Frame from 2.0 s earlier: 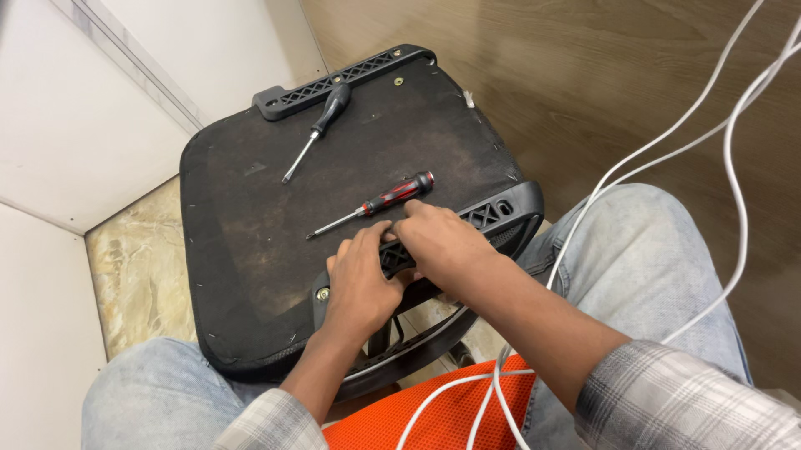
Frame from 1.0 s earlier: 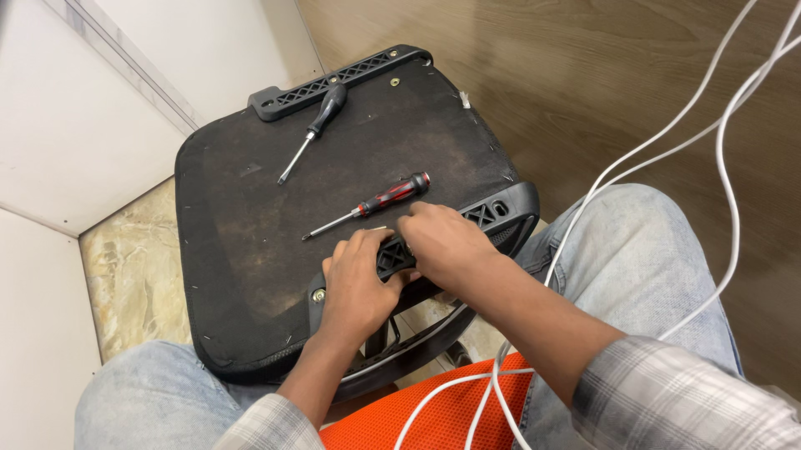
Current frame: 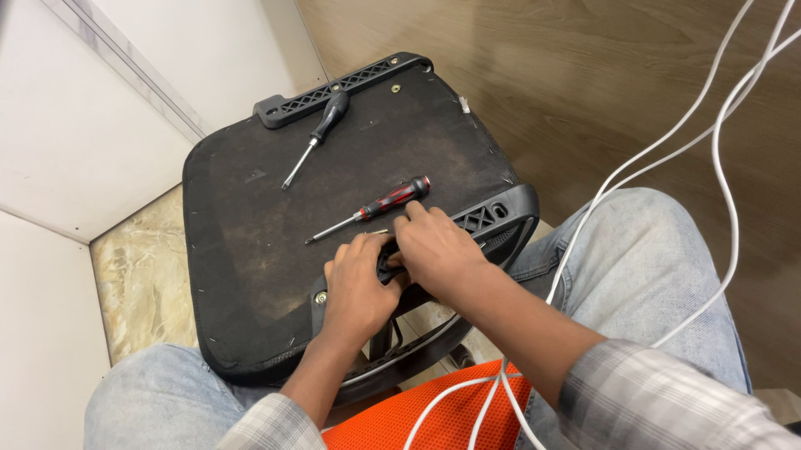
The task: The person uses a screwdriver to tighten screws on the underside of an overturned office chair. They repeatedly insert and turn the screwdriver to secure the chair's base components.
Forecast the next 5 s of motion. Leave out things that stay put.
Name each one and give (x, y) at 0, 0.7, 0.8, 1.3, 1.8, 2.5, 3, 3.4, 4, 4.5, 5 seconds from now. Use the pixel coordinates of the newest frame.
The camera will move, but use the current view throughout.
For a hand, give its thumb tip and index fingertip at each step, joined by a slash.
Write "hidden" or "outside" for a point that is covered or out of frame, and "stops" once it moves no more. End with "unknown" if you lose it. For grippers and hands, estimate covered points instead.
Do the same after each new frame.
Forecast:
red and black screwdriver: (377, 207) (377, 207) (377, 207) (377, 207) (382, 202) (356, 166) (445, 154) (417, 150) (415, 157) (414, 158) (385, 159)
left hand: (407, 279)/(391, 239) (404, 283)/(392, 243) (405, 282)/(394, 240) (378, 240)/(381, 214) (389, 237)/(380, 232) (344, 199)/(351, 206) (416, 251)/(412, 237) (416, 246)/(408, 241) stops
right hand: (402, 266)/(408, 240) (420, 278)/(404, 243) (423, 274)/(411, 241) (402, 253)/(411, 236) (402, 248)/(410, 241) (407, 183)/(449, 129) (420, 127)/(451, 63) (390, 154)/(409, 102) (385, 166)/(405, 106) (382, 166)/(400, 109) (377, 172)/(347, 82)

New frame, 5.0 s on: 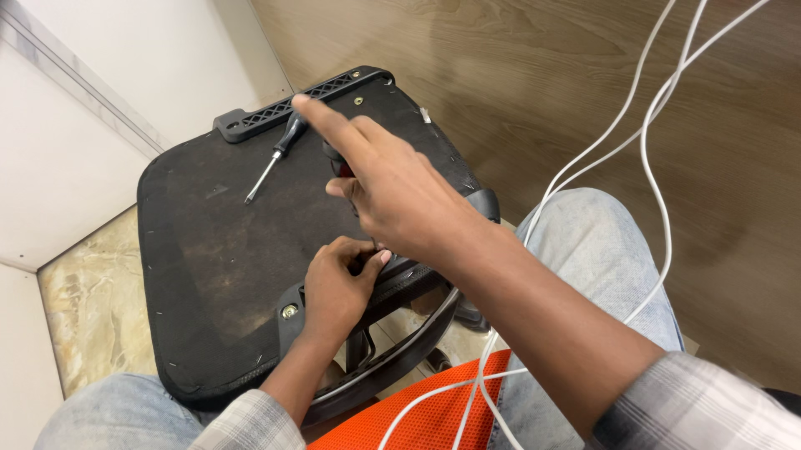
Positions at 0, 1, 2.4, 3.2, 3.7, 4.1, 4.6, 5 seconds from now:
red and black screwdriver: (344, 172) (322, 181) hidden hidden (307, 200) (309, 194) (313, 197) hidden
left hand: (384, 255)/(377, 254) (377, 263)/(370, 259) (377, 266)/(371, 261) (357, 178)/(367, 178) (370, 189)/(371, 198) (355, 181)/(369, 193) (367, 193)/(372, 195) (373, 189)/(374, 201)
right hand: (340, 185)/(305, 100) (317, 199)/(274, 123) (310, 196)/(281, 108) (321, 210)/(267, 148) (330, 219)/(257, 168) (303, 212)/(287, 148) (323, 216)/(274, 168) (341, 232)/(282, 166)

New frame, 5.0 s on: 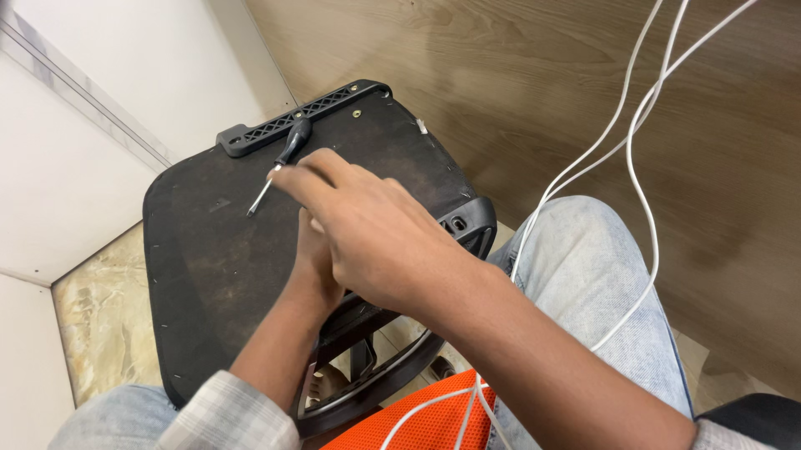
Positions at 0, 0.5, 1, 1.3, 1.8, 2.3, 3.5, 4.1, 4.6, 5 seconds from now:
red and black screwdriver: hidden hidden hidden (305, 190) (307, 202) (310, 214) (301, 226) (306, 208) (301, 210) (312, 209)
left hand: (369, 195)/(371, 206) (365, 205)/(369, 217) (372, 204)/(375, 218) (343, 185)/(356, 194) (358, 200)/(367, 213) (320, 198)/(341, 200) (346, 204)/(353, 213) (302, 223)/(338, 211) (300, 217)/(355, 219) (331, 188)/(356, 208)
right hand: (337, 237)/(279, 175) (307, 226)/(273, 196) (320, 221)/(287, 193) (324, 242)/(267, 186) (323, 241)/(279, 197) (319, 223)/(302, 184) (310, 237)/(274, 194) (297, 226)/(291, 180) (301, 227)/(315, 187) (307, 223)/(308, 184)

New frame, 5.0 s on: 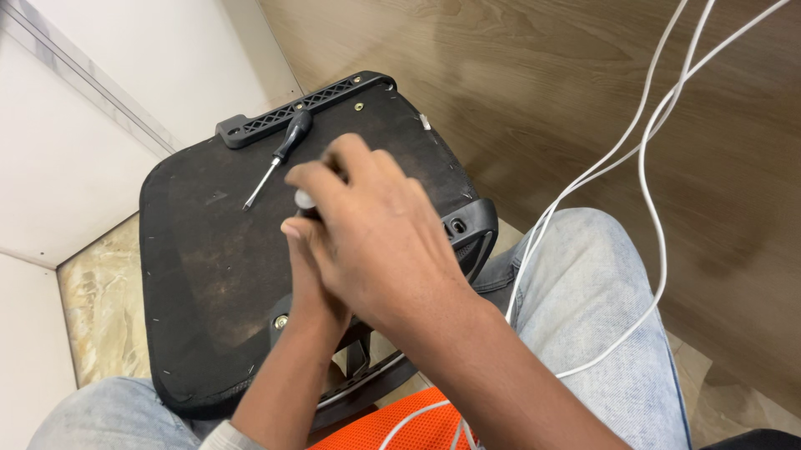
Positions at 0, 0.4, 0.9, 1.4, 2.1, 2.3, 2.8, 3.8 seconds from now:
red and black screwdriver: (308, 210) (305, 200) (316, 220) (290, 213) (314, 197) (321, 193) (319, 192) (296, 192)
left hand: (329, 187)/(355, 208) (306, 200)/(335, 203) (359, 202)/(365, 210) (311, 187)/(341, 206) (370, 205)/(367, 209) (365, 190)/(379, 192) (327, 191)/(355, 190) (350, 198)/(354, 208)
right hand: (301, 226)/(303, 184) (300, 218)/(311, 186) (292, 238)/(308, 197) (297, 232)/(284, 174) (323, 224)/(288, 185) (310, 201)/(309, 170) (320, 202)/(313, 150) (323, 238)/(261, 188)

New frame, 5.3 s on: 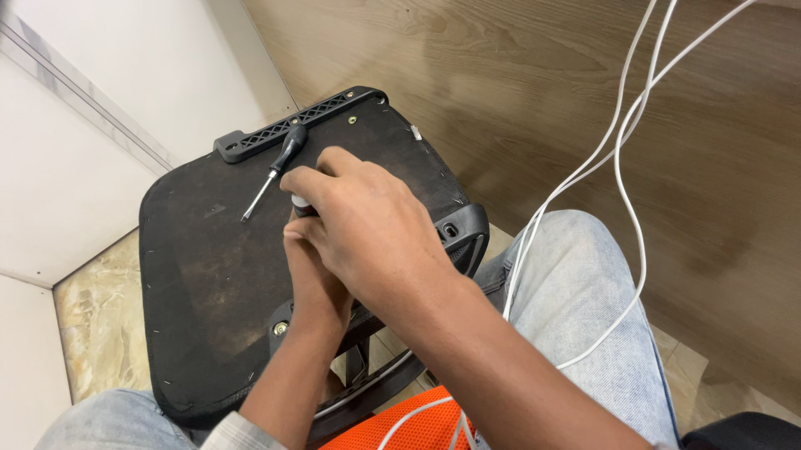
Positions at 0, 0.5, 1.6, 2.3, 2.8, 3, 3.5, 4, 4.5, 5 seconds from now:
red and black screwdriver: (304, 210) (303, 214) hidden (297, 211) (295, 213) (297, 228) (296, 210) (302, 216) (316, 213) (318, 197)
left hand: (351, 210)/(352, 212) (345, 206)/(354, 213) (345, 213)/(356, 222) (334, 201)/(355, 212) (327, 203)/(350, 220) (308, 217)/(343, 217) (324, 186)/(353, 204) (340, 209)/(345, 209) (348, 237)/(339, 218) (340, 241)/(340, 219)
right hand: (313, 230)/(303, 193) (293, 240)/(290, 182) (323, 253)/(284, 207) (288, 249)/(243, 204) (305, 251)/(253, 213) (288, 247)/(276, 197) (295, 249)/(249, 204) (309, 227)/(276, 189) (321, 226)/(299, 186) (323, 226)/(277, 185)

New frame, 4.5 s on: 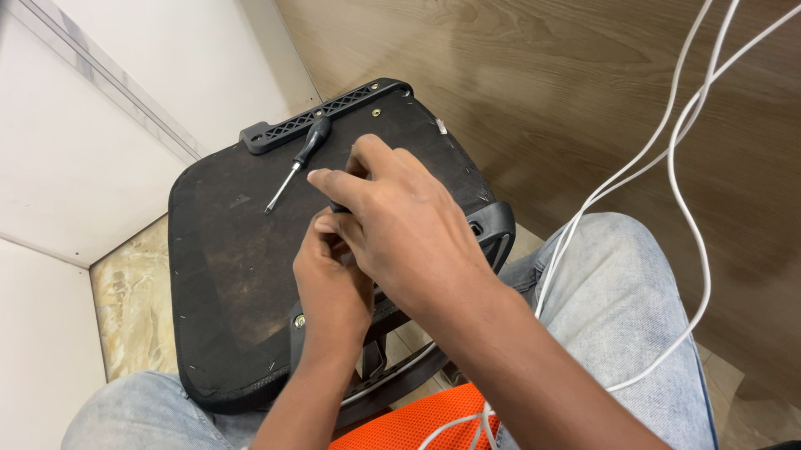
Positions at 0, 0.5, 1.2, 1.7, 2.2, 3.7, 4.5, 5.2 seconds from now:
red and black screwdriver: (339, 209) (342, 193) (333, 208) (336, 191) (322, 218) (359, 203) (401, 165) (516, 184)
left hand: (369, 234)/(361, 214) (362, 237)/(361, 215) (367, 234)/(361, 217) (353, 238)/(351, 217) (355, 244)/(344, 234) (395, 268)/(389, 269) (406, 303)/(375, 243) (416, 300)/(380, 246)
right hand: (345, 222)/(323, 181) (348, 222)/(303, 180) (361, 233)/(311, 158) (355, 218)/(300, 170) (339, 230)/(294, 176) (379, 238)/(327, 163) (389, 183)/(363, 126) (470, 170)/(498, 175)

